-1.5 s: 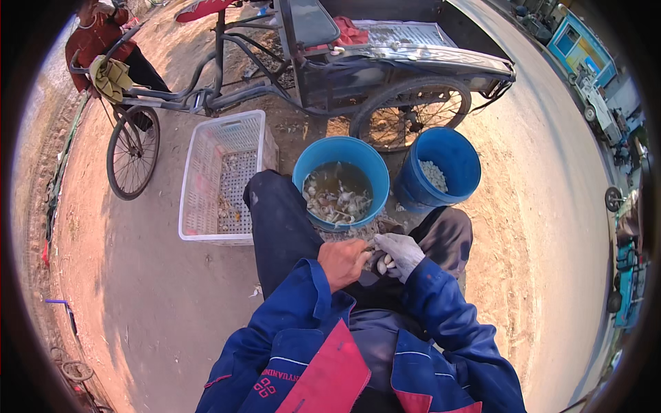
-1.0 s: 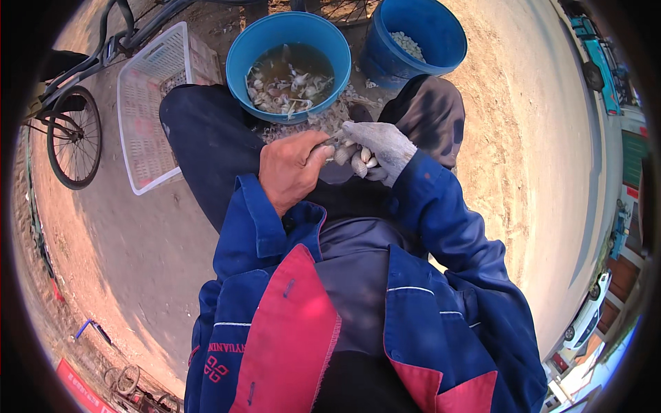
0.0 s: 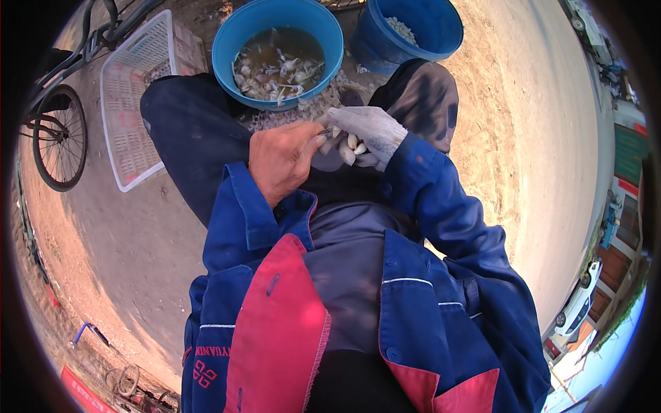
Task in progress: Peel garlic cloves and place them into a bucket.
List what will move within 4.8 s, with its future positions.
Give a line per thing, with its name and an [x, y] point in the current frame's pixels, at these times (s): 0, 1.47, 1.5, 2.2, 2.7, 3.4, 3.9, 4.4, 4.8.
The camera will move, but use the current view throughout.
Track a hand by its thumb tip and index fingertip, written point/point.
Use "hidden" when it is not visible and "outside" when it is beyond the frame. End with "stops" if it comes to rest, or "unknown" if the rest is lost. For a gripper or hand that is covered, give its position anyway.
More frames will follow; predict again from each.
small metal peeling knife: [324, 132] [309, 119] [311, 118] [312, 126] [319, 126] [325, 128] [319, 121] [310, 119] [315, 126]
garlic clove: [334, 130] [332, 115] [332, 115] [326, 122] [332, 118] [333, 120] [334, 120] [330, 123] [328, 126]
left hand: [321, 137]/[321, 132] [299, 125]/[299, 120] [302, 126]/[302, 121] [310, 130]/[311, 125] [322, 135]/[318, 123] [322, 137]/[323, 129] [315, 128]/[314, 122] [302, 125]/[300, 117] [315, 133]/[311, 123]
right hand: [332, 113]/[325, 129] [337, 116]/[328, 112] [336, 116]/[328, 112] [326, 125]/[325, 121] [337, 117]/[333, 120] [336, 116]/[334, 122] [336, 118]/[332, 123] stops

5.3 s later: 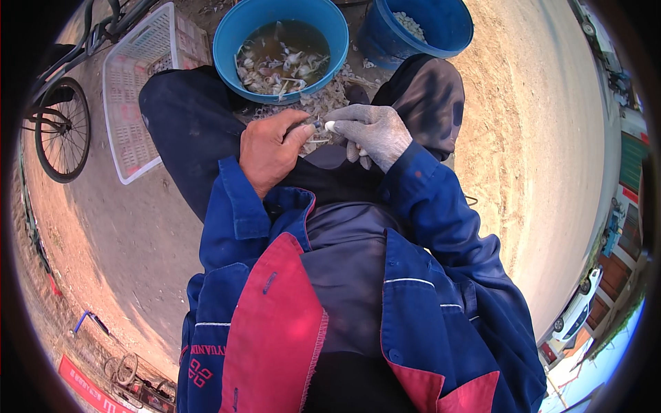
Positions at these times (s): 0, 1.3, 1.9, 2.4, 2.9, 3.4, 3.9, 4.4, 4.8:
small metal peeling knife: [313, 125] [317, 127] [319, 128] [320, 128] [320, 124] [304, 109] [308, 111] [310, 107] [306, 104]
handful of unpeeled garlic cloves: [362, 155] hidden [358, 160] [358, 161] [360, 148] [376, 129] [449, 34] [427, 38] [374, 91]
garlic clove: [330, 126] [331, 128] [330, 127] [328, 126] [331, 122] [353, 100] [438, 9] hidden hidden
left hand: [309, 130]/[306, 117] [311, 133]/[312, 125] [314, 132]/[316, 129] [315, 133]/[317, 127] [312, 129]/[316, 123] [297, 115]/[301, 111] [302, 115]/[306, 112] [304, 113]/[307, 106] [304, 111]/[304, 100]
right hand: [339, 127]/[330, 121] [332, 134]/[328, 127] [332, 134]/[327, 127] [332, 131]/[328, 122] [341, 119]/[327, 120] [368, 94]/[348, 97] [449, 4]/[436, 6] [422, 13]/[406, 13] [361, 53]/[343, 62]

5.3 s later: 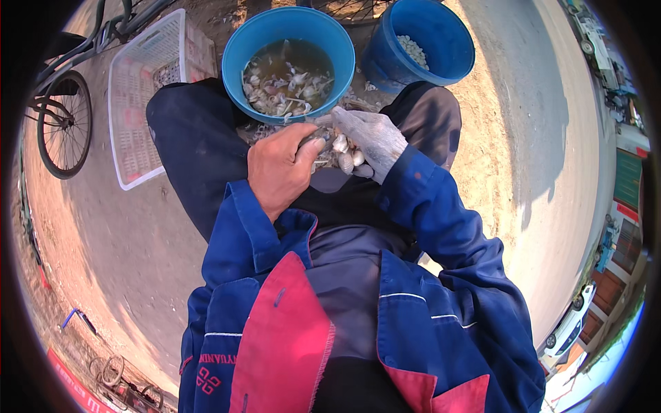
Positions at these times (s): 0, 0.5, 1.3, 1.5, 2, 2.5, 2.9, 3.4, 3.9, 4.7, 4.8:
small metal peeling knife: [317, 133] [314, 140] [318, 143] [317, 143] [314, 140] [313, 138] [314, 138] [311, 139] [306, 142] [296, 143] [295, 145]
handful of unpeeled garlic cloves: [348, 155] [343, 158] [336, 164] [336, 163] [338, 161] [342, 159] [342, 158] [338, 157] [339, 162] [327, 163] [325, 164]
garlic clove: [333, 130] [328, 134] [324, 139] [322, 138] [321, 134] [323, 132] [324, 131] [321, 133] [320, 136] [308, 138] [306, 138]
left hand: [319, 142]/[315, 130] [318, 149]/[313, 135] [317, 153]/[315, 143] [316, 150]/[316, 144] [312, 146]/[312, 140] [312, 147]/[310, 138] [313, 147]/[311, 139] [309, 147]/[305, 136] [304, 149]/[306, 138] [291, 150]/[296, 139] [291, 150]/[296, 140]
right hand: [339, 109]/[323, 126] [334, 111]/[319, 128] [327, 119]/[313, 135] [327, 121]/[313, 135] [329, 127]/[316, 133] [333, 124]/[320, 129] [334, 124]/[322, 128] [332, 125]/[320, 129] [333, 129]/[320, 133] [323, 131]/[309, 134] [323, 129]/[309, 131]

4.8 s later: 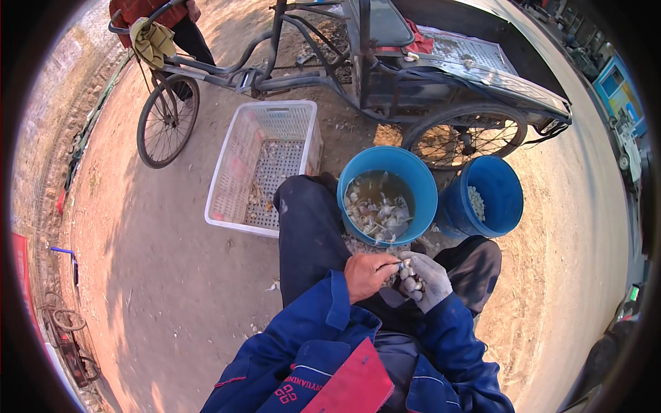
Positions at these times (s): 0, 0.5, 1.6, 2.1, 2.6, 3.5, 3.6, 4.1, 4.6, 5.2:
small metal peeling knife: [397, 264] [399, 267] [402, 266] [403, 267] [403, 267] [410, 271] stops
handful of unpeeled garlic cloves: [411, 282] [412, 285] [413, 285] [413, 289] [421, 285] [425, 287] [427, 287] [428, 289] [423, 289] [421, 289]
garlic clove: [405, 262] [407, 263] [408, 264] [409, 266] [420, 264] [421, 266] [423, 267] [423, 268] [416, 269] [417, 270]
left hand: [394, 267]/[397, 262] [394, 269]/[398, 266] [397, 269]/[401, 265] [400, 272]/[403, 266] [400, 271]/[402, 266] [406, 274]/[410, 269] [404, 274]/[409, 268] [405, 279]/[405, 269] [402, 274]/[404, 268] [402, 274]/[405, 270]
right hand: [418, 260]/[407, 259] [414, 265]/[408, 261] [416, 264]/[408, 259] [412, 268]/[406, 263] [427, 263]/[416, 264] [432, 264]/[419, 263] [433, 265]/[421, 263] [434, 267]/[422, 265] [426, 269]/[415, 266] [425, 267]/[413, 266]

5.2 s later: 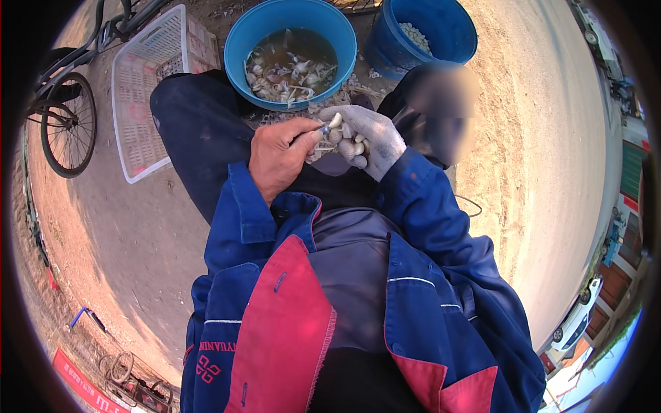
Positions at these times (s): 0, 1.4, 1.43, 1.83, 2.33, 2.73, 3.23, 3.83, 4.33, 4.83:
small metal peeling knife: [322, 130] [320, 117] [319, 115] [318, 116] [306, 121] [308, 124] [308, 126] [312, 126] [309, 120] [315, 126]
handful of unpeeled garlic cloves: [351, 147] [470, 37] [469, 38] [422, 54] [368, 113] [349, 135] [348, 147] [350, 147] [355, 148] [353, 153]
garlic clove: hidden hidden hidden hidden hidden [326, 119] [331, 136] [333, 126] [337, 120] [334, 124]
left hand: [315, 134]/[320, 127] [313, 125]/[314, 116] [313, 125]/[314, 115] [311, 128]/[311, 117] [305, 130]/[305, 114] [305, 134]/[303, 122] [304, 135]/[301, 121] [310, 136]/[306, 123] [307, 128]/[306, 117] [314, 134]/[314, 122]
right hand: [345, 113]/[328, 117] [462, 11]/[458, 10] [463, 9]/[459, 10] [424, 39]/[409, 30] [358, 88]/[350, 87] [348, 113]/[332, 106] [342, 125]/[334, 123] [340, 120]/[339, 133] [346, 125]/[334, 116] [336, 131]/[329, 118]

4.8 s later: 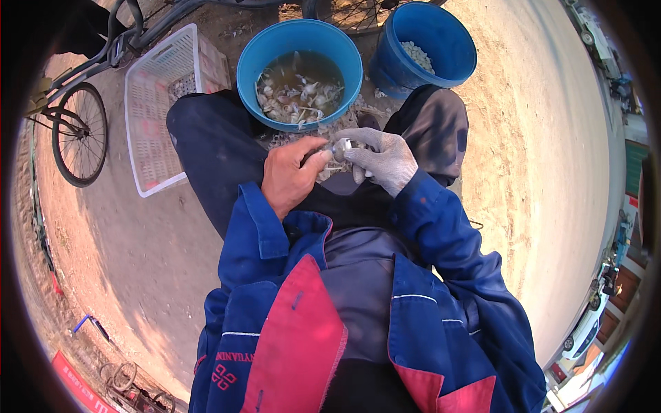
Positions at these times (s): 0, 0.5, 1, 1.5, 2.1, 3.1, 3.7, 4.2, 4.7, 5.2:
small metal peeling knife: [326, 148] [333, 154] [324, 146] [338, 155] [338, 150] [339, 144] [335, 147] [335, 146] [325, 140] [326, 149]
left hand: [326, 155]/[325, 143] [330, 160]/[331, 151] [321, 154]/[319, 144] [339, 162]/[337, 150] [337, 158]/[335, 149] [337, 151]/[334, 147] [330, 154]/[330, 147] [334, 152]/[335, 149] [322, 147]/[325, 144] [326, 156]/[324, 144]
right hand: [346, 151]/[340, 140] [343, 161]/[336, 148] [356, 143]/[351, 144] [353, 142]/[353, 147] [351, 143]/[352, 146] [348, 132]/[347, 134] [340, 152]/[337, 141] [339, 155]/[338, 146] [342, 148]/[337, 144] [339, 150]/[337, 149]

